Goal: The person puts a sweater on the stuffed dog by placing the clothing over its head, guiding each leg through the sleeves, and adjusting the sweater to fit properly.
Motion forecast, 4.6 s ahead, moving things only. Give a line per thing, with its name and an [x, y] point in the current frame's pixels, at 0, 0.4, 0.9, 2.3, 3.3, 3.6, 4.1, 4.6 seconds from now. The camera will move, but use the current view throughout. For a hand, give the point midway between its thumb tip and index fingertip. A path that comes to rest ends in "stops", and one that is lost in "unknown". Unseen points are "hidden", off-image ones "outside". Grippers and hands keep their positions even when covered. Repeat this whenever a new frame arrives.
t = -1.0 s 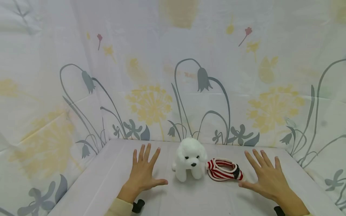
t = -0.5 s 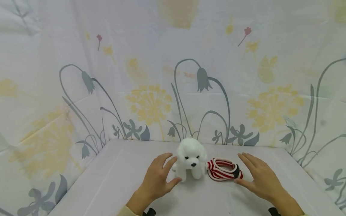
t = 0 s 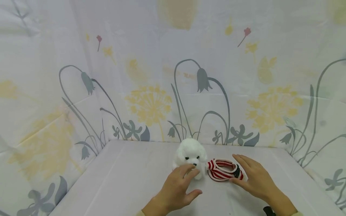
red and white striped sweater: [224, 170] [224, 170] [226, 170] [227, 184] [205, 171] [197, 151] [190, 145] [190, 149]
left hand: [202, 181] [218, 181] [227, 175] [221, 188] [199, 172] [192, 153] [185, 145] [186, 151]
right hand: [232, 167] [230, 168] [233, 171] [233, 185] [217, 171] [211, 154] [202, 144] [197, 148]

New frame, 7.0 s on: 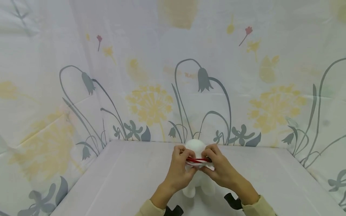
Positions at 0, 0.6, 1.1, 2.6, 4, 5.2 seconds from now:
white stuffed dog: [197, 172] [198, 172] [199, 176] [194, 164] [196, 163] [191, 173]
red and white striped sweater: [198, 161] [198, 163] [199, 171] [195, 165] [194, 163] [189, 159]
left hand: [197, 162] [198, 162] [199, 165] [187, 155] [189, 155] [193, 156]
right hand: [202, 163] [203, 161] [205, 168] [202, 160] [202, 171] [194, 166]

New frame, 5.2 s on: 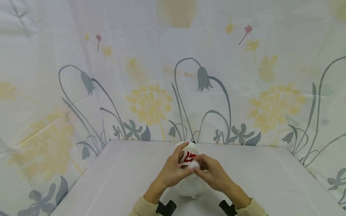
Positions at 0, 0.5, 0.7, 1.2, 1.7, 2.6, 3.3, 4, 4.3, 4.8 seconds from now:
white stuffed dog: [191, 172] [193, 174] [194, 174] [196, 174] [198, 174] [195, 176] stops
red and white striped sweater: [189, 158] [192, 163] [194, 164] [196, 167] [197, 168] [195, 167] stops
left hand: [193, 156] [194, 162] [194, 161] [195, 163] [198, 168] [193, 167] [194, 165] [193, 164] stops
right hand: [194, 166] [194, 165] [193, 166] [194, 171] [198, 173] [198, 168] [198, 165] [197, 167] [196, 169] [198, 162]

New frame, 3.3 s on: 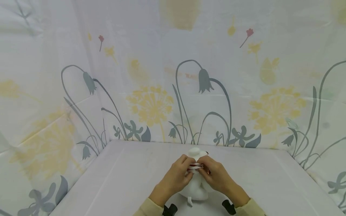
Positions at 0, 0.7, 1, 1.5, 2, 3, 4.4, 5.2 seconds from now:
white stuffed dog: [196, 178] [195, 178] [195, 178] [195, 177] [196, 179] [199, 179] [192, 172] [192, 172]
red and white striped sweater: [196, 167] [194, 167] [192, 167] [194, 168] [194, 169] [203, 174] [193, 161] [196, 162]
left hand: [195, 166] [193, 166] [192, 164] [191, 165] [191, 167] [193, 174] [190, 164] [194, 169]
right hand: [198, 166] [197, 168] [197, 170] [199, 164] [198, 164] [204, 159] [200, 166] [198, 166]

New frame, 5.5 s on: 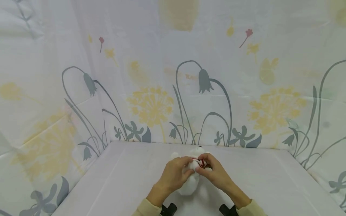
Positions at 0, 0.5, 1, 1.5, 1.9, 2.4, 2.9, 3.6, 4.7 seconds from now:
white stuffed dog: [191, 173] [198, 176] [196, 180] [198, 185] [198, 185] [198, 185] [198, 185] [200, 185] [201, 184]
red and white striped sweater: [198, 163] [197, 164] [192, 171] [193, 173] [194, 171] [194, 171] [197, 173] [198, 177] [201, 177]
left hand: [196, 166] [198, 166] [198, 162] [197, 171] [196, 171] [200, 170] [199, 170] [200, 174] [203, 175]
right hand: [198, 163] [199, 164] [199, 167] [197, 171] [199, 172] [199, 171] [200, 169] [203, 170] [203, 169]

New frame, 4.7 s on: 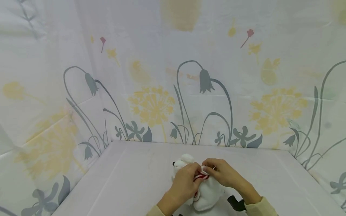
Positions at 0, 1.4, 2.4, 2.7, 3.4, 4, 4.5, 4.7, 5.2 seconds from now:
white stuffed dog: [202, 184] [203, 183] [202, 182] [201, 182] [198, 182] [196, 181] [192, 175] [193, 168] [197, 163]
red and white striped sweater: [201, 176] [203, 176] [199, 174] [199, 174] [196, 174] [195, 173] [193, 169] [194, 165] [198, 160]
left hand: [203, 175] [202, 172] [203, 173] [201, 171] [195, 168] [196, 163] [188, 160] stops
right hand: [203, 168] [207, 162] [205, 169] [203, 167] [201, 165] [197, 163] [200, 168] [200, 165] [202, 159]

